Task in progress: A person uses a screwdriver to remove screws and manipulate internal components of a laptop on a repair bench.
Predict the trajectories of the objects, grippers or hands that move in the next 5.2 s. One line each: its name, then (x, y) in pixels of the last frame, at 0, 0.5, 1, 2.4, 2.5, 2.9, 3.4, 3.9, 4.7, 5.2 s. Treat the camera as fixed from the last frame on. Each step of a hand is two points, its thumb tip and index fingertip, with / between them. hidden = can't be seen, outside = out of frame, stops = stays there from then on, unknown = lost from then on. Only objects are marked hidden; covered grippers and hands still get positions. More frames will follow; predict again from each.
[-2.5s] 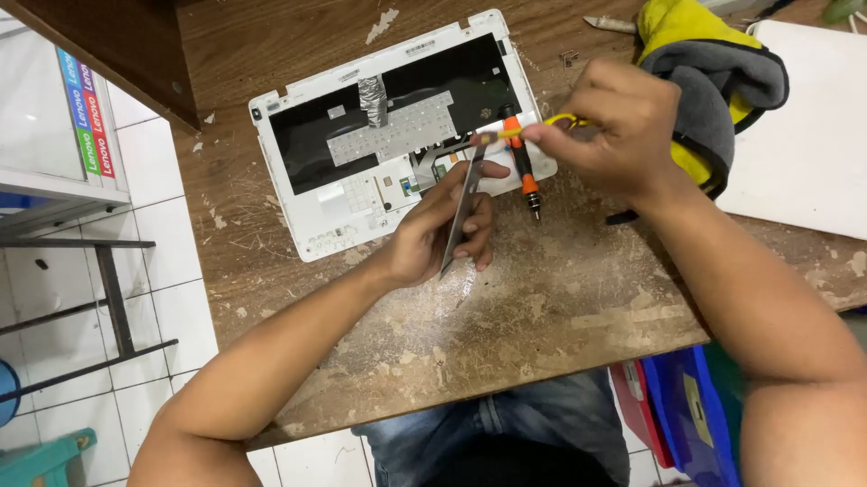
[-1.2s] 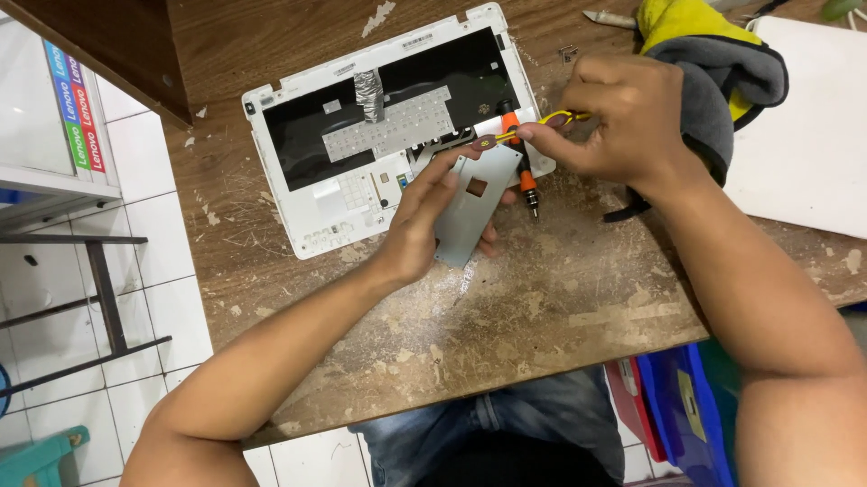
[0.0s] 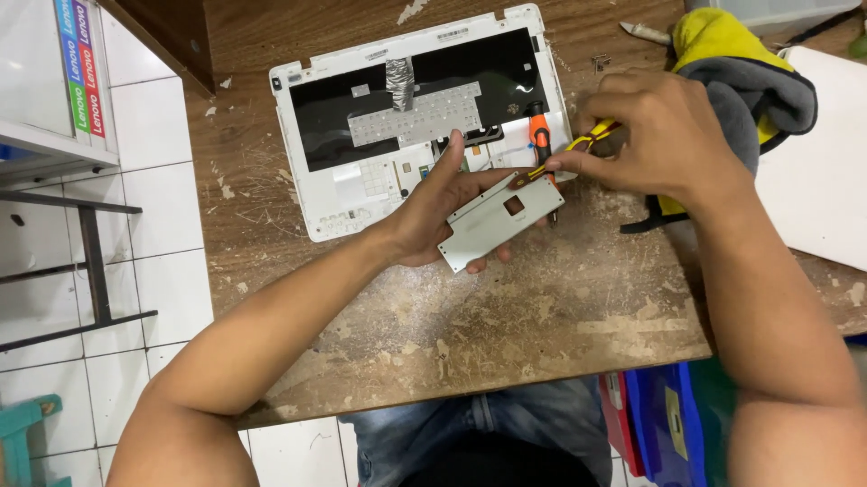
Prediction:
small yellow-handled brush: (570, 147) (562, 160) (566, 160) (538, 168) (536, 169) (514, 189) (514, 185) (570, 143) (532, 174) (518, 184)
left hand: (457, 135)/(545, 175) (461, 140)/(552, 183) (467, 141)/(554, 180) (453, 136)/(535, 189) (452, 139)/(535, 188) (448, 141)/(527, 180) (448, 139)/(529, 178) (462, 141)/(539, 172) (462, 141)/(528, 167) (465, 146)/(518, 166)
right hand: (546, 167)/(588, 133) (540, 177)/(582, 146) (546, 174)/(601, 153) (516, 181)/(560, 160) (510, 182)/(556, 162) (491, 202)/(533, 176) (490, 201)/(534, 171) (545, 166)/(594, 133) (507, 195)/(550, 163) (496, 204)/(543, 179)

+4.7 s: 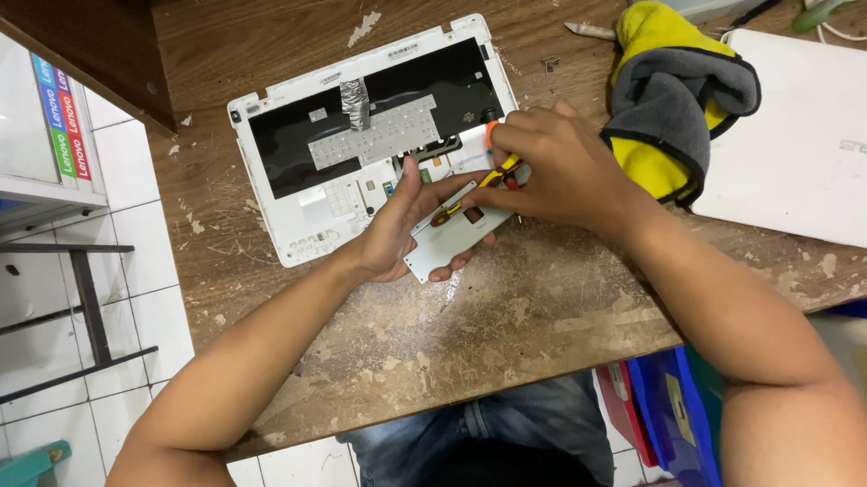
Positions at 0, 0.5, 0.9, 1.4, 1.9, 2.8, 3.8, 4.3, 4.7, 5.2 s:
small yellow-handled brush: (489, 181) (477, 192) (520, 162) (519, 159) (494, 177) (493, 183) (539, 149) (547, 147) (565, 147) (555, 152)
left hand: (409, 159)/(486, 175) (412, 163)/(478, 174) (417, 170)/(496, 171) (416, 169)/(490, 169) (417, 168)/(490, 177) (426, 187)/(503, 180) (424, 192)/(500, 178) (426, 194)/(500, 182) (423, 193)/(489, 172) (447, 195)/(485, 170)
right hand: (468, 204)/(505, 169) (459, 214)/(500, 185) (496, 183)/(548, 153) (496, 178)/(547, 152) (474, 196)/(507, 163) (473, 206)/(504, 167) (514, 172)/(562, 135) (527, 172)/(576, 136) (543, 173)/(600, 132) (533, 178)/(590, 139)

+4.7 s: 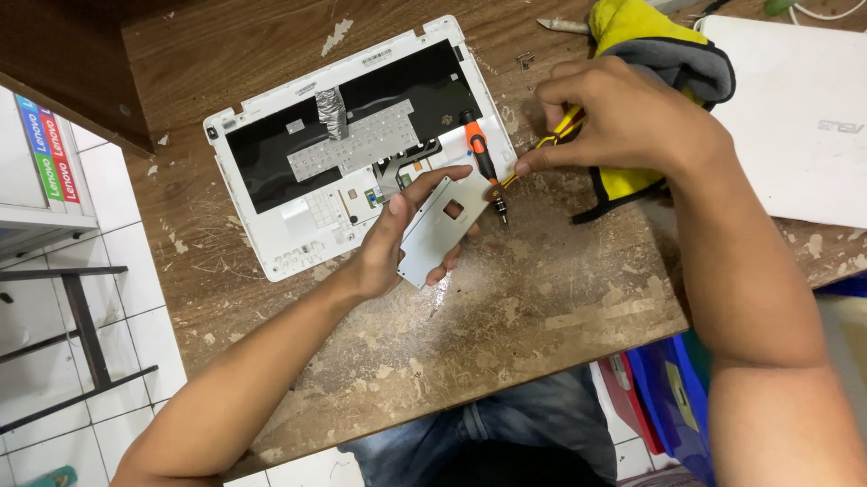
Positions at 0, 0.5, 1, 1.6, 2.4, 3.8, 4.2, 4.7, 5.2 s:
silver metal plate with square hole: (444, 226) (441, 227) (444, 223) (445, 223) (436, 213) (413, 194) stops
small yellow-handled brush: (542, 146) (532, 152) (532, 156) (537, 143) (502, 166) (473, 214) (477, 196) (463, 198) (474, 213)
left hand: (399, 202)/(467, 176) (424, 203)/(463, 174) (422, 203)/(462, 169) (418, 206)/(458, 169) (421, 189)/(437, 157) (381, 176)/(398, 132) stops
right hand: (523, 173)/(576, 129) (513, 179)/(567, 137) (509, 184)/(555, 143) (517, 171)/(569, 133) (483, 192)/(525, 151) (451, 246)/(476, 204) (458, 225)/(485, 188) (443, 225)/(474, 183) (457, 245)/(479, 197)

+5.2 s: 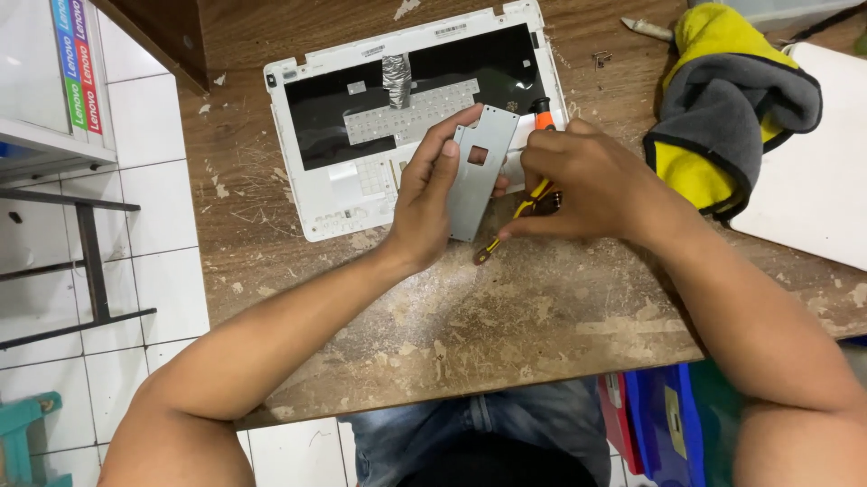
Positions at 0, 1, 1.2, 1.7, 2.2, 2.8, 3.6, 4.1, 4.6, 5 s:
silver metal plate with square hole: (477, 173) (478, 173) (478, 175) (494, 188) (503, 204) (503, 209) (503, 211) (499, 204) stops
small yellow-handled brush: (528, 204) (518, 204) (528, 199) (593, 131) (612, 118) (575, 148) (607, 128) (562, 164) (561, 170) (584, 151)
left hand: (446, 146)/(475, 109) (446, 145)/(477, 111) (448, 144)/(478, 112) (480, 167)/(501, 136) (498, 183)/(521, 187) (490, 171)/(523, 183) (490, 172)/(523, 186) (486, 167)/(515, 190) stops
right hand: (505, 235)/(537, 190) (486, 235)/(524, 192) (498, 227)/(539, 186) (589, 74)/(624, 117) (639, 63)/(663, 101) (579, 107)/(600, 129) (618, 72)/(641, 109) (558, 121)/(590, 141) (550, 128)/(583, 151) (585, 105)/(612, 130)

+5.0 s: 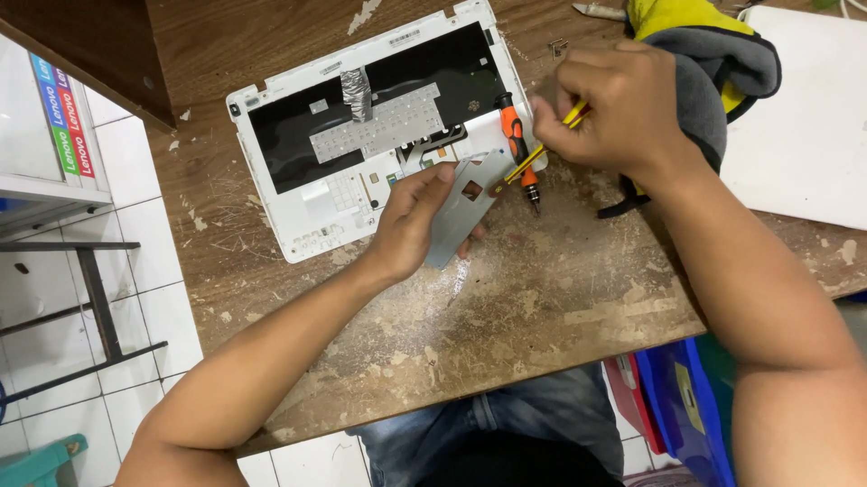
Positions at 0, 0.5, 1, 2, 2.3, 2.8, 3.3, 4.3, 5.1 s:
silver metal plate with square hole: (466, 207) (466, 208) (467, 206) (462, 204) (463, 203) (458, 197) (455, 196) (452, 195) (462, 205)
small yellow-handled brush: (547, 142) (572, 122) (545, 145) (519, 173) (519, 176) (508, 192) (494, 206) (490, 214) (551, 129)
left hand: (448, 175)/(482, 188) (449, 179)/(479, 191) (457, 182)/(480, 174) (449, 175)/(473, 183) (447, 174)/(471, 184) (441, 168)/(467, 178) (439, 167)/(466, 150) (424, 162)/(465, 149) (438, 174)/(478, 165)
right hand: (542, 97)/(571, 119) (568, 79)/(598, 101) (538, 111)/(564, 123) (500, 137)/(536, 150) (499, 138)/(536, 151) (479, 156)/(531, 165) (464, 183)/(509, 188) (463, 186)/(503, 196) (548, 68)/(579, 106)

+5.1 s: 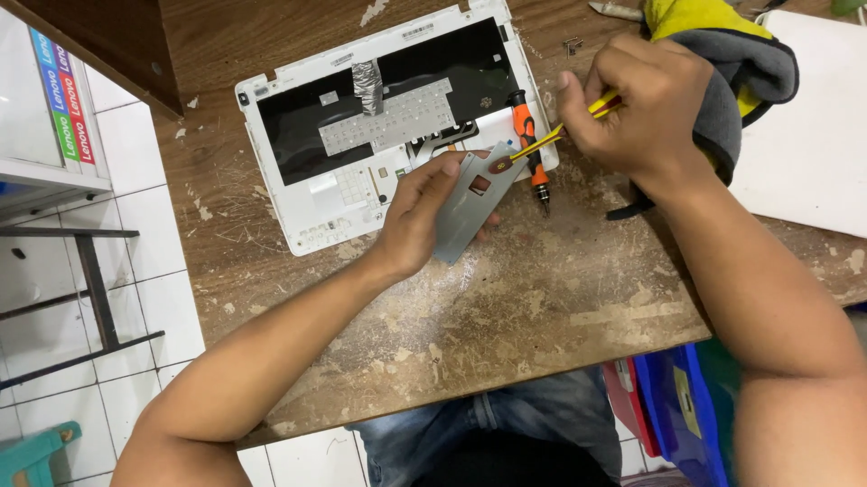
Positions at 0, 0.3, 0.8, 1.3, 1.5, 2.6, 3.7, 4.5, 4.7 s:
silver metal plate with square hole: (474, 202) (474, 201) (470, 197) (463, 192) (462, 192) (483, 212) (479, 215) (471, 219) (471, 216)
small yellow-handled brush: (565, 129) (548, 131) (513, 164) (495, 182) (494, 185) (514, 165) (520, 159) (490, 192) (491, 189)
left hand: (452, 170)/(490, 162) (453, 169)/(489, 165) (449, 160)/(488, 158) (413, 155)/(477, 144) (410, 155)/(475, 143) (429, 162)/(520, 163) (434, 160)/(525, 166) (437, 159)/(512, 184) (433, 162)/(508, 184)
right hand: (566, 66)/(594, 106) (553, 75)/(581, 113) (500, 116)/(539, 147) (487, 139)/(522, 164) (483, 144)/(519, 168) (497, 132)/(549, 131) (515, 106)/(560, 118) (476, 150)/(522, 161) (478, 145)/(524, 159)

